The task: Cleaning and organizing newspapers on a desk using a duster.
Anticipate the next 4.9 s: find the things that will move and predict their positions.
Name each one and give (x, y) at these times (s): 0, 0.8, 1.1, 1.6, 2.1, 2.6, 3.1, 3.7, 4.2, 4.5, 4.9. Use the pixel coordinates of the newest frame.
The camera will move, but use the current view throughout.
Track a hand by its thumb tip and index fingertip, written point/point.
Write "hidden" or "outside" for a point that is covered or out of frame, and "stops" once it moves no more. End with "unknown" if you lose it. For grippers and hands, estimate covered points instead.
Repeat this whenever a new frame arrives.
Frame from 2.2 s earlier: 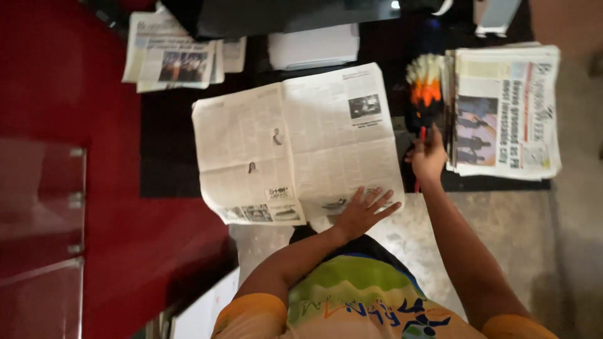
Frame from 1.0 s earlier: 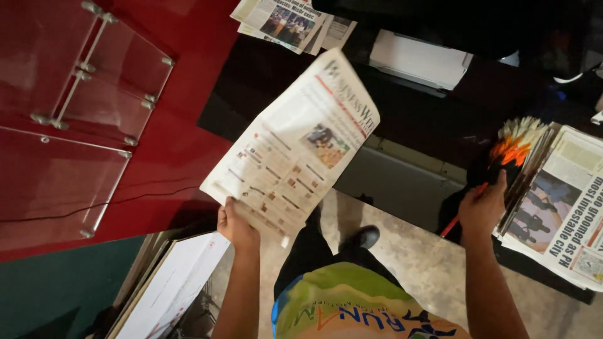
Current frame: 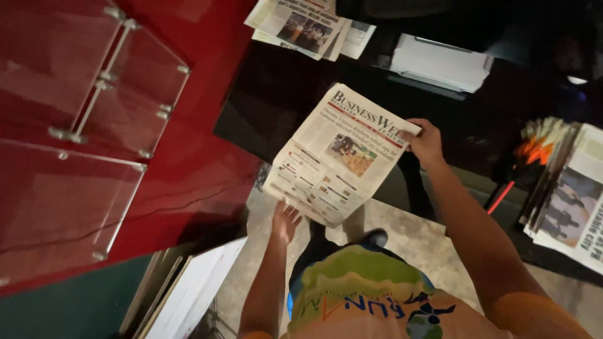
multicolored feather duster with red handle: (534, 151) (534, 151) (534, 170) (429, 155) (430, 177) (379, 148) (328, 152) (359, 197) (346, 158) (428, 176) (401, 163)
BusinessWeek newspaper with BARMM headline: (341, 155) (396, 153) (396, 146) stops
left hand: (280, 203)/(285, 199) (354, 187)/(354, 158) (353, 176)/(356, 147) (400, 202)/(398, 197) (384, 208)/(393, 197) (336, 189)/(336, 194) (315, 199)/(315, 195) (327, 238)/(330, 232) (320, 206)/(320, 200) (388, 219)/(390, 208) (393, 219)/(395, 214)
right hand: (399, 134)/(405, 123) (474, 214)/(488, 212) (487, 222)/(501, 215) (385, 225)/(392, 214) (438, 200)/(443, 192) (441, 198)/(440, 185) (453, 190)/(450, 183) (464, 162)/(461, 149) (468, 160)/(466, 147) (467, 160)/(470, 147) (393, 190)/(397, 174)

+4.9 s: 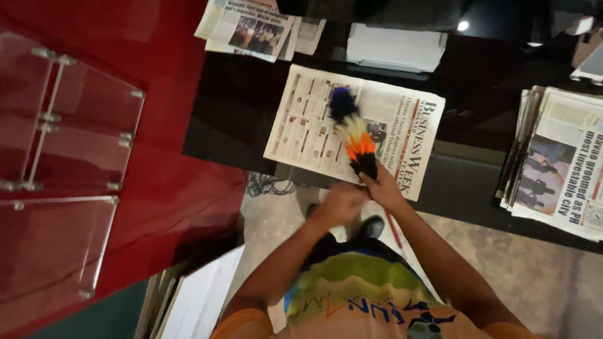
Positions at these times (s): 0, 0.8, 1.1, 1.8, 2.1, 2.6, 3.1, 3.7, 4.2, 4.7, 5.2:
multicolored feather duster with red handle: (359, 147) (327, 134) (342, 147) (460, 184) (392, 223) (425, 231) (478, 205) (481, 159) (486, 154) stops
BusinessWeek newspaper with BARMM headline: (353, 130) (358, 147) (361, 151) (359, 151) (365, 151) (364, 147) (364, 147) (346, 150) (298, 127) (311, 133) (484, 219)
left hand: (364, 203)/(366, 197) (315, 167)/(291, 135) (312, 163)/(293, 128) (315, 167)/(299, 130) (320, 176)/(325, 147) (320, 169)/(324, 147) (332, 178)/(323, 144) (319, 177)/(319, 172) (263, 162)/(253, 149) (273, 153)/(274, 143) (443, 168)/(458, 149)
right hand: (361, 174)/(364, 157) (349, 149)/(349, 134) (352, 181)/(358, 153) (450, 212)/(458, 196) (411, 248)/(409, 227) (431, 257)/(435, 240) (467, 233)/(482, 219) (469, 190)/(490, 179) (373, 156)/(394, 137) (396, 172)/(400, 164) (592, 254)/(592, 249)

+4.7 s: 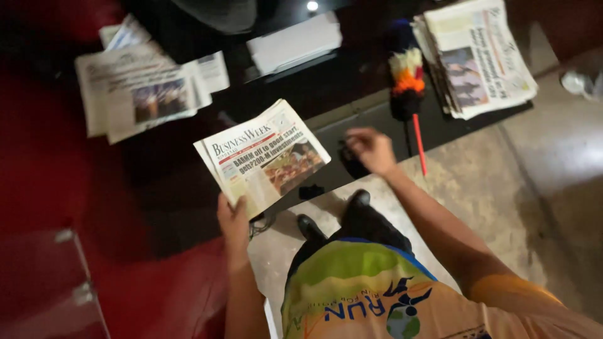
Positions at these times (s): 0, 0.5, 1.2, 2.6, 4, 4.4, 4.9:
BusinessWeek newspaper with BARMM headline: (263, 158) (444, 134) (466, 68) (492, 19) (471, 74) (456, 35) hidden
stack of newspapers with Davao headline: (476, 58) (476, 58) (476, 58) (452, 74) (438, 99) (442, 100) (456, 95)
left hand: (243, 197)/(237, 188) (389, 116)/(389, 94) (427, 100)/(422, 97) (442, 73)/(431, 78) (421, 119)/(406, 104) (433, 101)/(425, 95) (463, 94)/(443, 79)
right hand: (354, 142)/(352, 133) (529, 105)/(527, 102) (515, 89)/(512, 81) (493, 63)/(503, 52) (479, 98)/(482, 89) (512, 80)/(482, 85) (492, 84)/(484, 85)

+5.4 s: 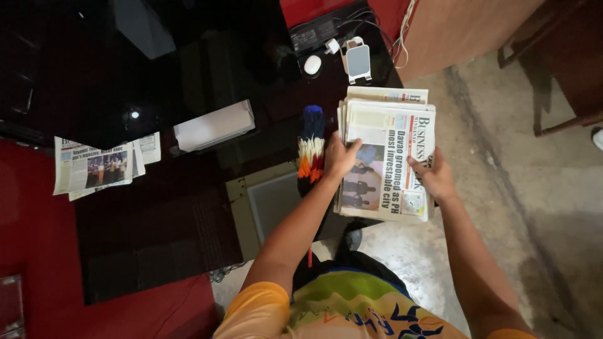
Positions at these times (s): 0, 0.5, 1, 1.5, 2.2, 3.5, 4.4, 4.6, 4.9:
stack of newspapers with Davao headline: (387, 158) (386, 158) (392, 155) (399, 144) (393, 128) (390, 148) stops
BusinessWeek newspaper with Kuyamis Fest headline: (94, 168) (94, 168) (94, 168) (94, 168) (94, 168) (78, 153) (124, 218) (201, 221) (210, 212)
left hand: (361, 139)/(344, 130) (363, 136)/(342, 124) (371, 154)/(341, 139) (394, 213)/(374, 162) (379, 186)/(356, 147) (153, 165)/(151, 151) (207, 225)/(205, 214) (255, 253)/(258, 247) (204, 207)/(185, 191)
right hand: (410, 159)/(423, 146) (410, 151)/(422, 147) (402, 151)/(422, 130) (429, 117)/(454, 96) (398, 98)/(414, 76) (290, 207)/(292, 188) (274, 199)/(286, 184) (269, 210)/(276, 191) (274, 198)/(280, 177)

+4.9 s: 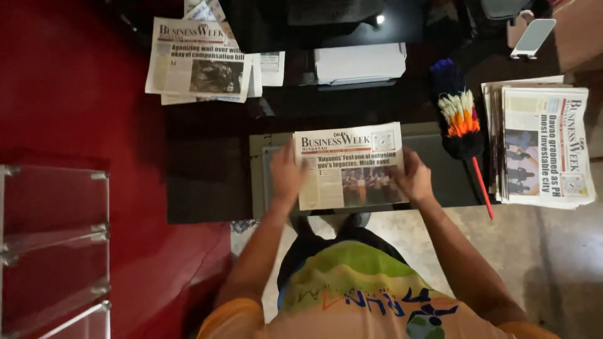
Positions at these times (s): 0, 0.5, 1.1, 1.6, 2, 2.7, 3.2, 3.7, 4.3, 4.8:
multicolored feather duster with red handle: (462, 124) (462, 124) (462, 124) (462, 124) (462, 124) (462, 124) (462, 124) (481, 138) (414, 126) (313, 144)
BusinessWeek newspaper with Kuyamis Fest headline: (351, 167) (362, 169) (395, 115) (391, 158) (388, 156) (345, 157) (343, 158) (356, 143) stops
left hand: (307, 161)/(292, 138) (313, 144)/(308, 143) (293, 80)/(284, 67) (341, 171)/(337, 147) (359, 188)/(348, 161) (348, 142)/(340, 115) (353, 187)/(344, 157) (358, 184)/(346, 155) (381, 184)/(380, 172) (305, 201)/(304, 201)
right hand: (390, 168)/(402, 149) (400, 165)/(409, 148) (433, 148)/(429, 139) (425, 149)/(440, 130) (381, 163)/(388, 137) (352, 200)/(351, 181) (390, 172)/(388, 161) (468, 159)/(486, 150) (413, 160)/(413, 150) (400, 171)/(399, 152)

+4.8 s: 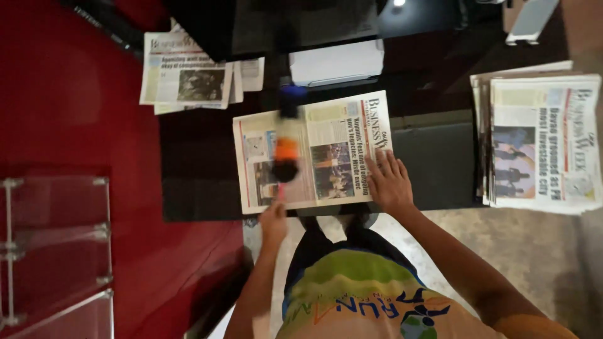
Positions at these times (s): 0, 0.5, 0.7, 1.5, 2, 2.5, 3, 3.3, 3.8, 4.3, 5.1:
multicolored feather duster with red handle: (286, 149) (325, 184) (255, 187) (218, 191) (338, 188) (298, 159) (258, 158) (256, 147) (214, 151) (338, 138) (302, 182)
left hand: (281, 206)/(281, 205) (308, 230)/(312, 215) (271, 228)/(272, 222) (256, 233)/(256, 228) (327, 232)/(329, 217) (304, 222)/(305, 217) (265, 206)/(267, 200) (264, 194)/(265, 184) (233, 193)/(233, 186) (323, 178)/(327, 175) (299, 225)/(301, 218)
right hand: (369, 177)/(368, 157) (373, 164)/(370, 146) (372, 160)/(368, 144) (392, 137)/(376, 126) (370, 108)/(360, 90) (369, 132)/(363, 110) (354, 186)/(354, 165) (354, 184)/(353, 165) (359, 179)/(356, 167) stops

